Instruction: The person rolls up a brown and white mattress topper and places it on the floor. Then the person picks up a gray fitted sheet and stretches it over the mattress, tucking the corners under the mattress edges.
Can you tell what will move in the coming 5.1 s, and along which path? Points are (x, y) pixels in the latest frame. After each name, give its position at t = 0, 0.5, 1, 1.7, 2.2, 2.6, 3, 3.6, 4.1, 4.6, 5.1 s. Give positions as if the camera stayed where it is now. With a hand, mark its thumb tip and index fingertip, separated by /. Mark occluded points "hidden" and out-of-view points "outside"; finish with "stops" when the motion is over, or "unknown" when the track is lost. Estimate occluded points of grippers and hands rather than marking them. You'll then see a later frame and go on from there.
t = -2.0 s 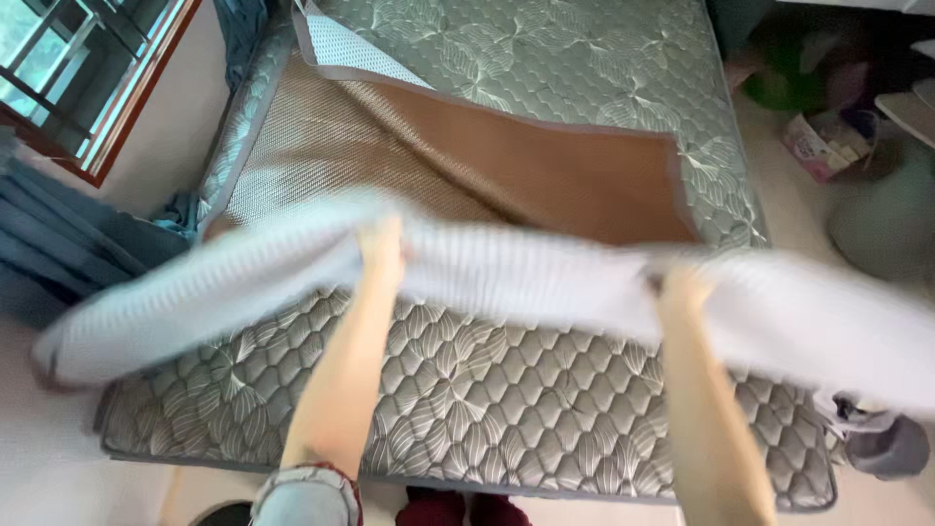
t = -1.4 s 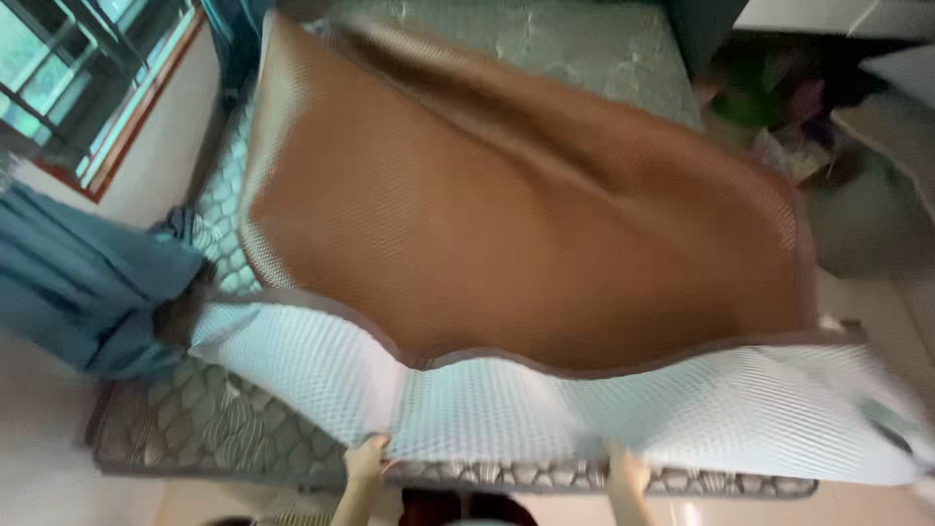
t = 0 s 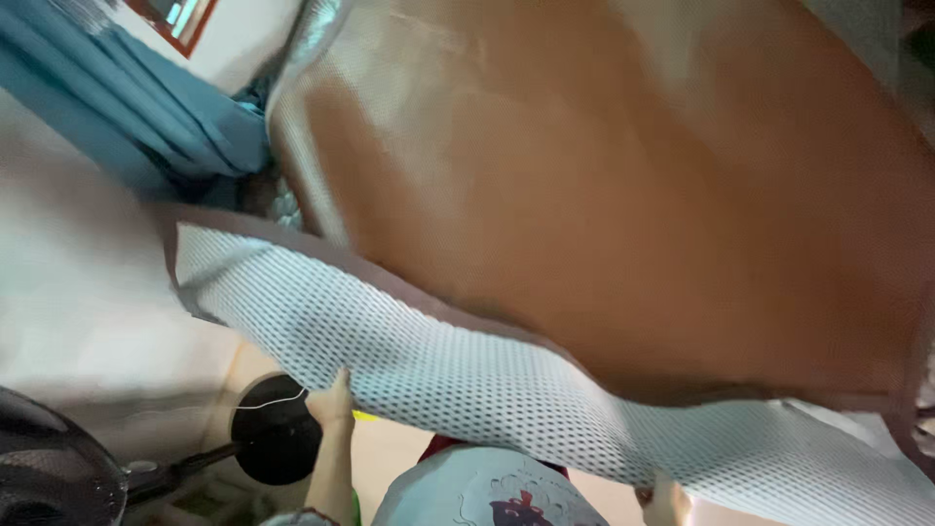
brown and white mattress topper: (555, 241) (553, 245) (561, 253) (556, 194) (530, 188) (515, 180) (497, 194) (522, 200) (551, 207) (534, 256) (530, 242)
left hand: (345, 356)/(326, 366) (314, 367)/(326, 363) (321, 345)/(309, 357) (403, 214)/(380, 189) (480, 283)/(470, 263) (474, 256)/(464, 230) (465, 244)/(455, 219) (467, 267)/(463, 236) (430, 283)/(437, 267) (384, 365)/(380, 358) (419, 260)/(425, 239)
right hand: (654, 456)/(665, 462) (690, 431)/(689, 445) (659, 466)/(660, 475) (683, 315)/(721, 308) (613, 299)/(639, 281) (556, 304)/(577, 282) (557, 290)/(575, 269) (560, 336)/(573, 306) (638, 353)/(639, 330) (646, 429)/(647, 431) (638, 310)/(646, 303)

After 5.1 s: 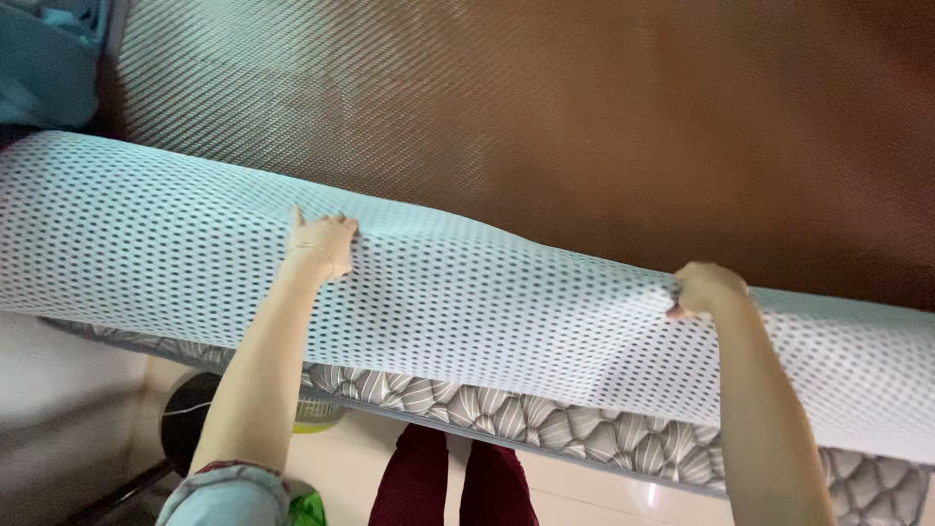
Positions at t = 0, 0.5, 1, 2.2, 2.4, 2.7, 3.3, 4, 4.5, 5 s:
brown and white mattress topper: (511, 226) (534, 253) (518, 251) (466, 264) (477, 241) (480, 233) (423, 211) (434, 204) (448, 204) (462, 205)
left hand: (345, 258)/(354, 224) (406, 349)/(384, 305) (483, 323)/(473, 271) (449, 328)/(449, 292) (455, 296)/(452, 271) (458, 297)/(444, 273) (311, 243)/(265, 219) (350, 178)/(314, 165) (361, 176)/(326, 149) (401, 199)/(393, 173)
right hand: (665, 324)/(675, 310) (656, 372)/(677, 332) (575, 318)/(595, 284) (556, 410)/(541, 406) (544, 351)/(537, 343) (546, 298)/(541, 281) (546, 241)/(565, 215) (552, 233)/(575, 215) (564, 226)/(582, 203) (563, 206)/(577, 179)

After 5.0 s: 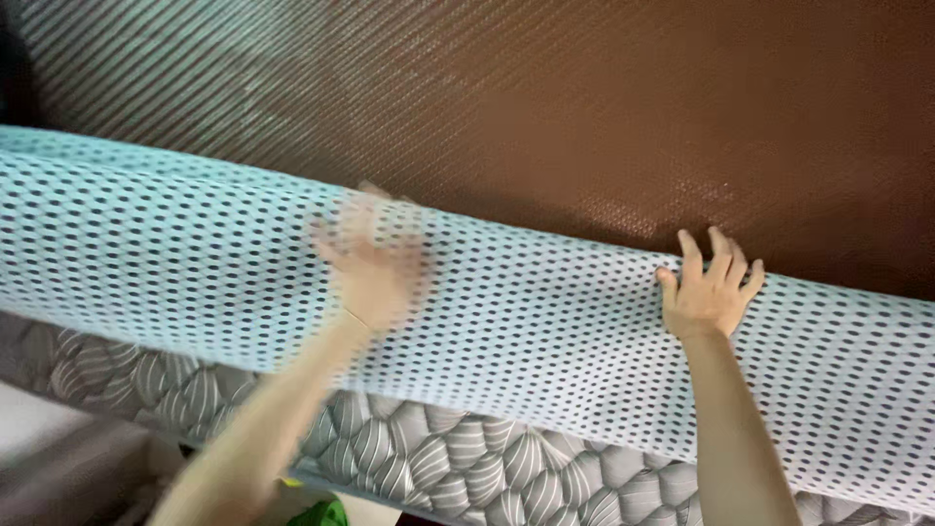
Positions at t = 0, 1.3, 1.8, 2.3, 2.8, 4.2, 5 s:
brown and white mattress topper: (519, 270) (547, 292) (552, 405) (539, 442) (540, 383) (523, 378) (534, 371)
left hand: (432, 269)/(421, 228) (549, 334)/(518, 252) (531, 474)/(501, 363) (524, 400)/(473, 377) (500, 391)/(484, 323) (332, 336)/(267, 293) (517, 497)/(549, 457)
right hand: (662, 271)/(688, 233) (596, 408)/(599, 383) outside/(588, 508) (634, 514)/(627, 468) (639, 415)/(682, 366) (700, 390)/(771, 359) (578, 509)/(586, 454)

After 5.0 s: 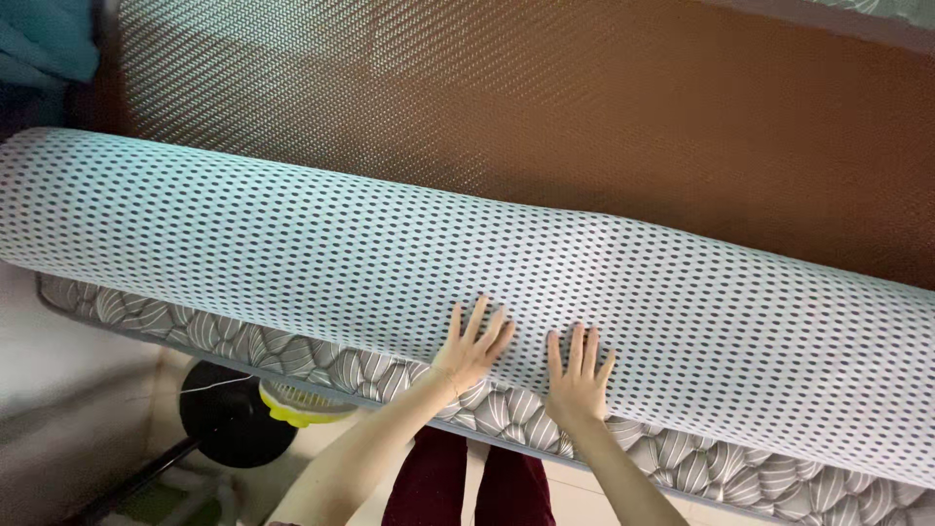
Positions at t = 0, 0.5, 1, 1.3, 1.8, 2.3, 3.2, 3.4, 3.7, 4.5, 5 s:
brown and white mattress topper: (511, 263) (508, 261) (525, 361) (519, 343) (522, 321) (520, 304) (516, 309) (523, 315) (514, 319) (518, 347) (524, 404)
left hand: (499, 363)/(524, 319) (492, 357)/(508, 327) (444, 433)/(459, 430) (464, 358)/(471, 331) (487, 323)/(503, 252) (501, 310)/(501, 248) (512, 287)/(509, 235) (539, 346)/(533, 291) (468, 412)/(495, 369) (459, 425)/(466, 414) (469, 416)/(463, 388)
right hand: (551, 383)/(556, 332) (601, 382)/(589, 355) (588, 486)/(589, 463) (601, 391)/(595, 351) (587, 358)/(590, 308) (564, 320)/(593, 284) (537, 410)/(539, 353) (539, 410)/(537, 365) (536, 427)/(543, 364) (580, 454)/(575, 441) (598, 433)/(582, 381)

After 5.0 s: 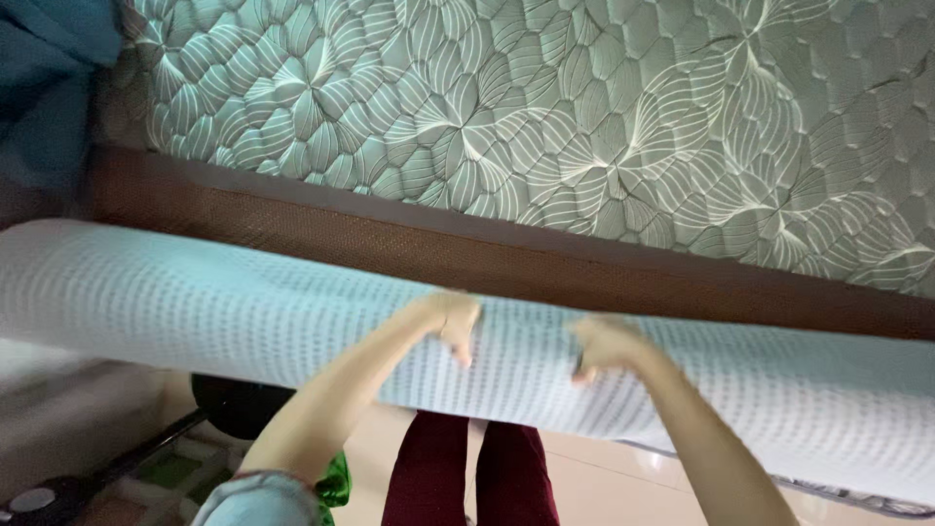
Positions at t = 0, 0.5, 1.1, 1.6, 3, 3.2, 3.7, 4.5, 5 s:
brown and white mattress topper: (511, 358) (512, 331) (521, 308) (510, 309) (503, 333) (498, 347) (497, 357) (481, 412) (532, 494)
left hand: (462, 367)/(457, 343) (474, 315)/(485, 270) (482, 270)/(493, 217) (485, 288)/(487, 241) (472, 301)/(460, 244) (468, 319)/(458, 252) (463, 336)/(456, 275) (416, 391)/(403, 352) (463, 468)/(447, 431)
right hand: (577, 382)/(565, 339) (553, 329)/(556, 280) (564, 286)/(577, 236) (538, 322)/(560, 248) (531, 320)/(557, 276) (531, 343)/(550, 279) (544, 355)/(532, 276) (540, 400)/(542, 364) (625, 499)/(618, 463)

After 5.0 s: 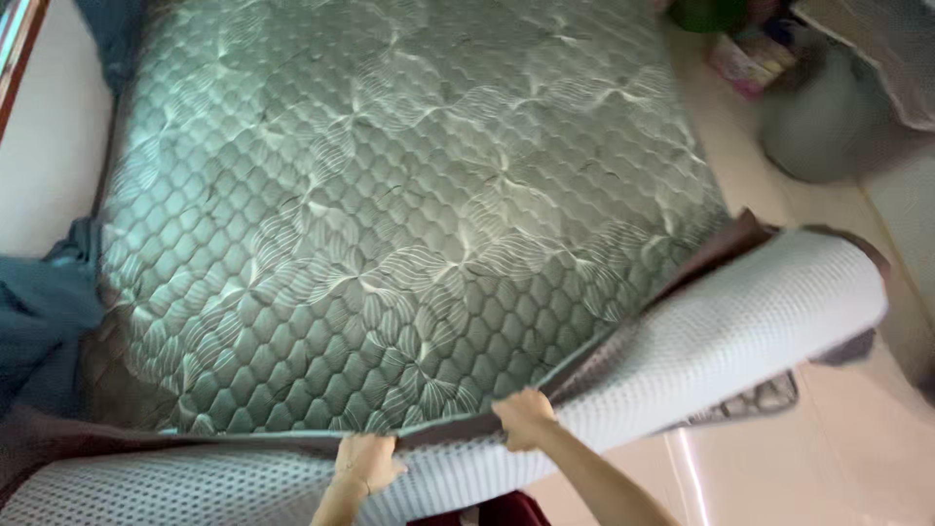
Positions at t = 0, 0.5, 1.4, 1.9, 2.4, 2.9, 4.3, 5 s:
brown and white mattress topper: (460, 468) (501, 525) outside outside outside outside (892, 331) hidden
left hand: (407, 469)/(390, 451) (428, 456)/(428, 416) (605, 518)/(607, 472) outside/(898, 493) outside outside outside (442, 471)/(448, 477)
right hand: (518, 440)/(508, 422) (549, 500)/(550, 465) outside outside outside outside (662, 432)/(653, 422) (556, 438)/(558, 444)

